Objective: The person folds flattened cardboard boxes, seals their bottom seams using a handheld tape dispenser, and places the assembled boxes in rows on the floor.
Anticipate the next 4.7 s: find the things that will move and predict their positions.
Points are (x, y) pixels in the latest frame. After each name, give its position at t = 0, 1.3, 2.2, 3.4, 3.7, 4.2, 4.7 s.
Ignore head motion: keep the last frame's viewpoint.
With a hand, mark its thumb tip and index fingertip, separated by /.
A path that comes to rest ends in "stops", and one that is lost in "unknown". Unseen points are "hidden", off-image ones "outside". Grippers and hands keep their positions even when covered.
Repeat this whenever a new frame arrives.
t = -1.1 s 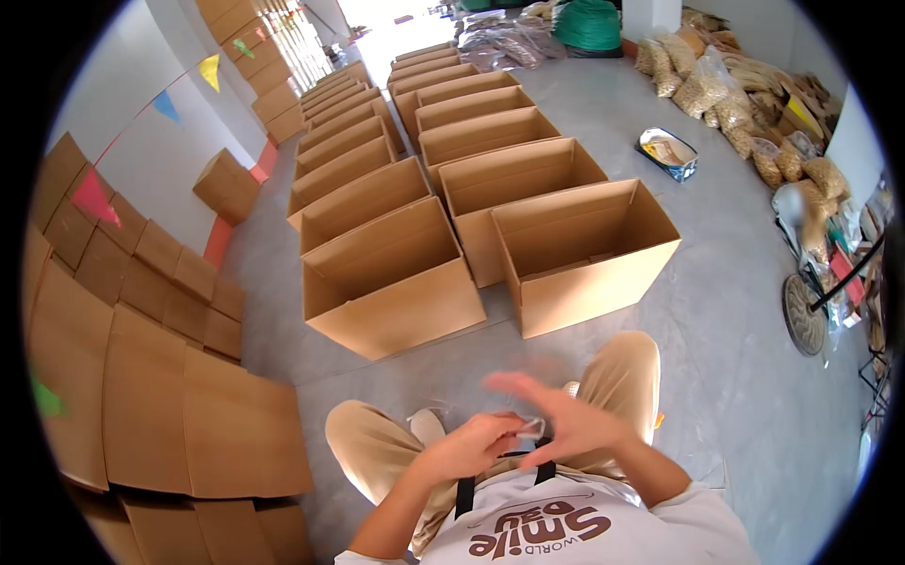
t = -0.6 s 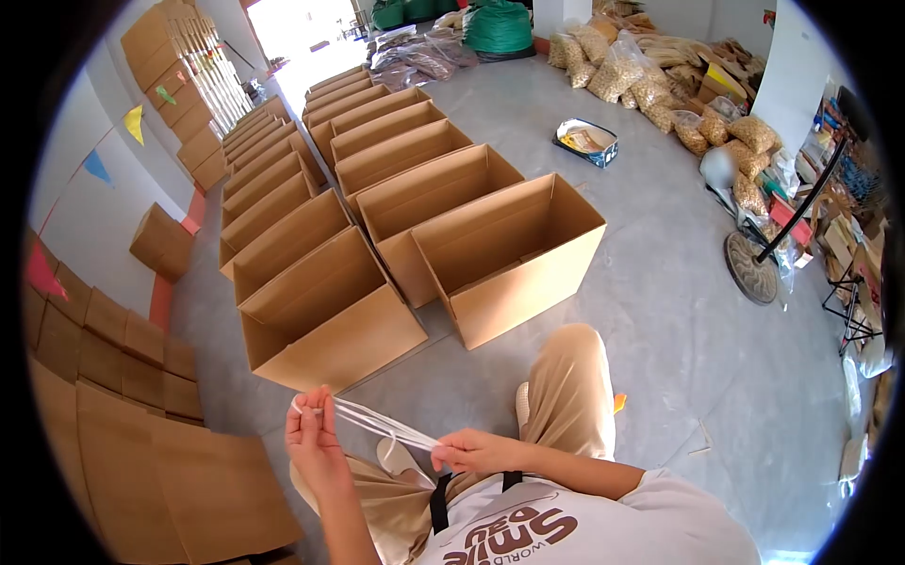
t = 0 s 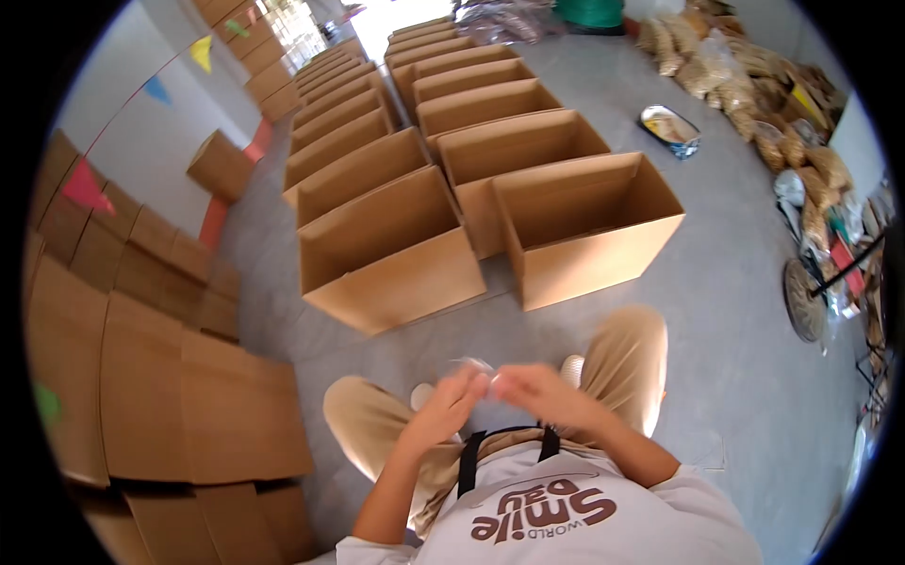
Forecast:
white plastic string: (481, 374) (462, 372) (454, 363) (447, 376) (402, 406) (172, 541) hidden
left hand: (478, 384)/(480, 368) (456, 375)/(471, 366) (464, 405)/(460, 358) (445, 401)/(441, 368) (403, 423)/(400, 395) outside/(165, 554) unknown
right hand: (500, 386)/(501, 399) (486, 371)/(489, 382) (465, 372)/(467, 360) (453, 377)/(454, 375) (415, 408)/(418, 407) (429, 345)/(418, 336) (531, 272)/(527, 264)

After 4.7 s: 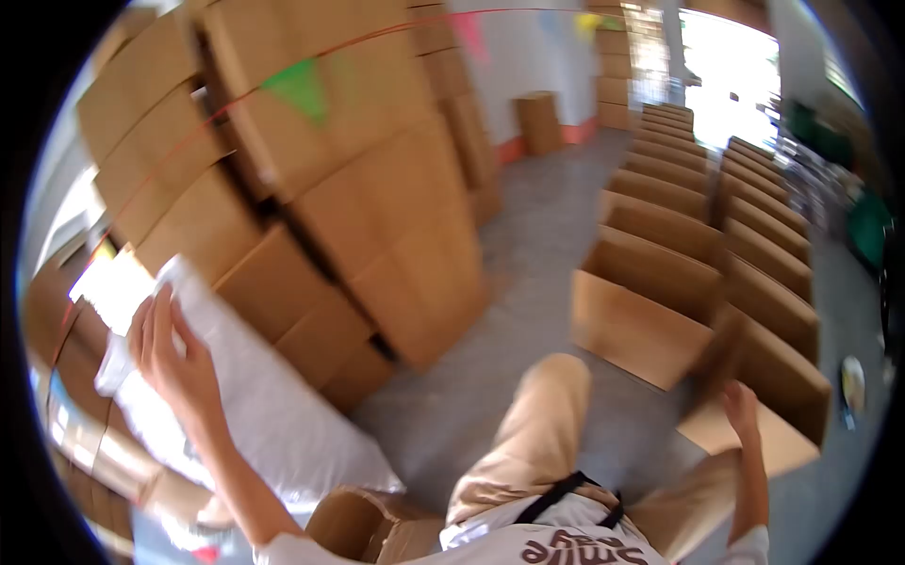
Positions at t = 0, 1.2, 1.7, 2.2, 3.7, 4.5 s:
orange and blue tape dispenser: hidden (657, 564) outside (757, 527) (754, 439) (733, 456)
left hand: (173, 307)/(171, 287) (597, 340)/(596, 341) (602, 339)/(600, 340) (633, 351)/(630, 345) (634, 351)/(642, 352) (637, 327)/(642, 334)
right hand: (727, 395)/(730, 388) (660, 549)/(651, 560) (660, 550)/(653, 559) (743, 530)/(745, 527) (747, 463)/(758, 453) (744, 471)/(744, 458)

